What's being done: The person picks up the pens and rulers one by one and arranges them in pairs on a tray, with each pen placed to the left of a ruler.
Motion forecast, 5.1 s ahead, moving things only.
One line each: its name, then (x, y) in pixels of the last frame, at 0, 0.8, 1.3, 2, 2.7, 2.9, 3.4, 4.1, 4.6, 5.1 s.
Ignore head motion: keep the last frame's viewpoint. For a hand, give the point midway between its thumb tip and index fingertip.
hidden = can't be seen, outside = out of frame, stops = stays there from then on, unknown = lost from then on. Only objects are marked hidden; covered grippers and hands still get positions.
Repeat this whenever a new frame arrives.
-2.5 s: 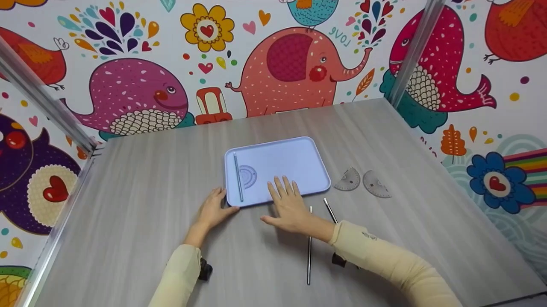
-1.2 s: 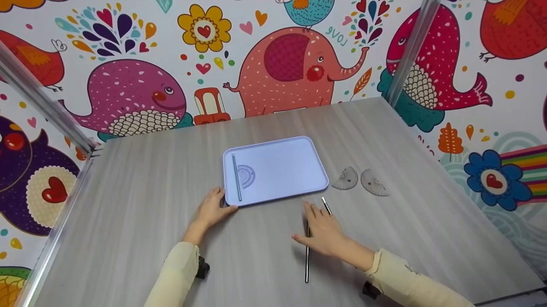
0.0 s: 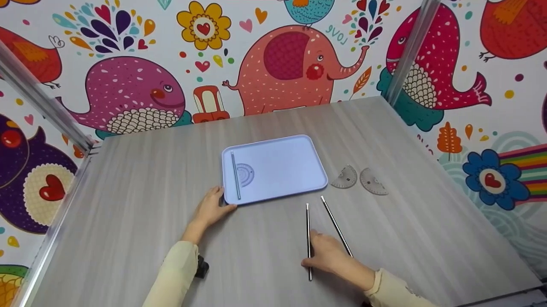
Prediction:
black pencil: (309, 241) (317, 240) (318, 238) (309, 233) (302, 228) (298, 224) (290, 215) (280, 197) (269, 185) (266, 179)
right hand: (307, 258) (322, 254) (321, 255) (312, 249) (304, 244) (300, 240) (291, 230) (280, 212) (271, 202) (267, 196)

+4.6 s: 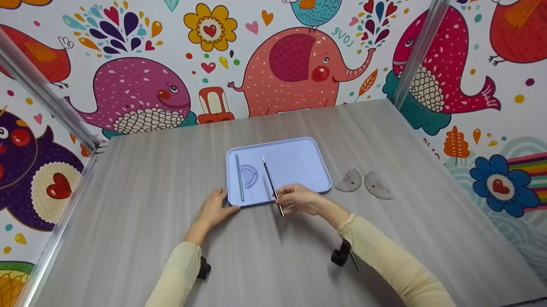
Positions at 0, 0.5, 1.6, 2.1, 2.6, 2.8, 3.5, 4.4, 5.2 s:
black pencil: (273, 187) (270, 181) (264, 175) (263, 174) (263, 174) (264, 174) (262, 172) (260, 176) (260, 176)
right hand: (275, 204) (270, 198) (265, 188) (263, 187) (263, 187) (265, 187) (265, 189) (264, 179) (278, 188)

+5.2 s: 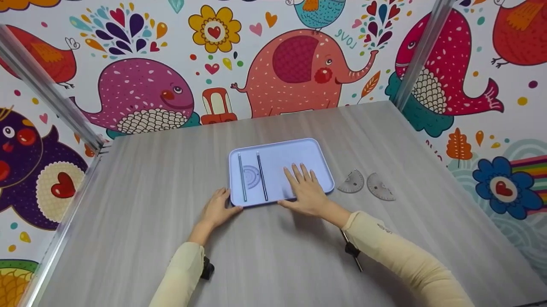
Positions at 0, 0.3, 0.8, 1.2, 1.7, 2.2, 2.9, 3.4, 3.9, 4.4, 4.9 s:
gray semicircular protractor: (379, 188) (379, 188) (379, 188) (379, 188) (379, 188) (378, 185) (377, 183) (376, 182) (375, 191) (369, 190) (357, 188)
right hand: (281, 188) (288, 190) (302, 191) (319, 187) (337, 187) (363, 184) (376, 190) (376, 189) (377, 192) (371, 191) (362, 187)

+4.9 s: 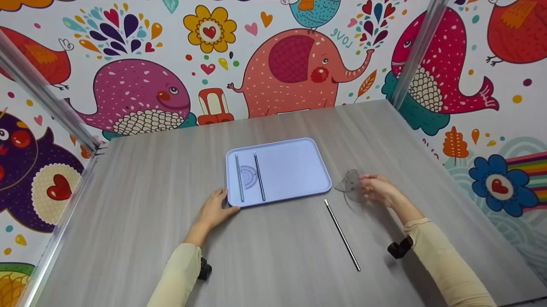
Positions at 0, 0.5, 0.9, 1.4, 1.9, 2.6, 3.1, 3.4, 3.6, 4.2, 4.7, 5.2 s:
gray semicircular protractor: (354, 187) (344, 182) (333, 178) (318, 174) (303, 173) (291, 173) (286, 173) (283, 173) (282, 174) (277, 173) (275, 173) (271, 174)
right hand: (359, 186) (347, 182) (337, 177) (322, 173) (307, 174) (296, 174) (290, 174) (287, 174) (285, 174) (280, 174) stops

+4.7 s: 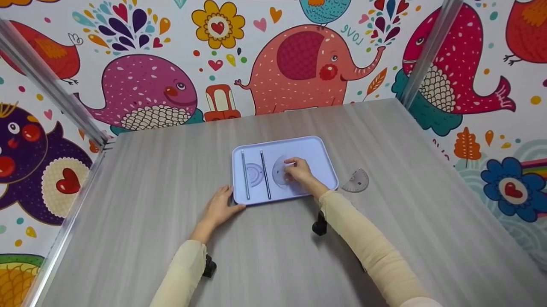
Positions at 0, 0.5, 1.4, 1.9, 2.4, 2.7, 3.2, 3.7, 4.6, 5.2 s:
black pencil: (363, 269) (363, 269) (363, 269) (363, 269) (363, 269) (363, 269) (363, 269) (363, 269) (352, 241) (350, 240)
right hand: (283, 170) (283, 173) (284, 173) (285, 164) (278, 182) (290, 195) (309, 204) (327, 212) (348, 241) (350, 243)

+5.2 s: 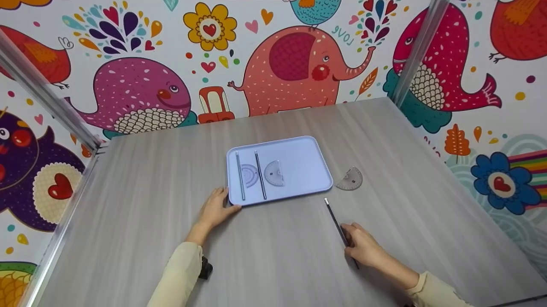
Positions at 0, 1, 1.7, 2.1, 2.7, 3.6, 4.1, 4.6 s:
black pencil: (342, 234) (329, 227) (318, 200) (305, 193) (297, 181) (288, 169) stops
right hand: (345, 241) (329, 237) (317, 209) (306, 202) (298, 192) (291, 178) stops

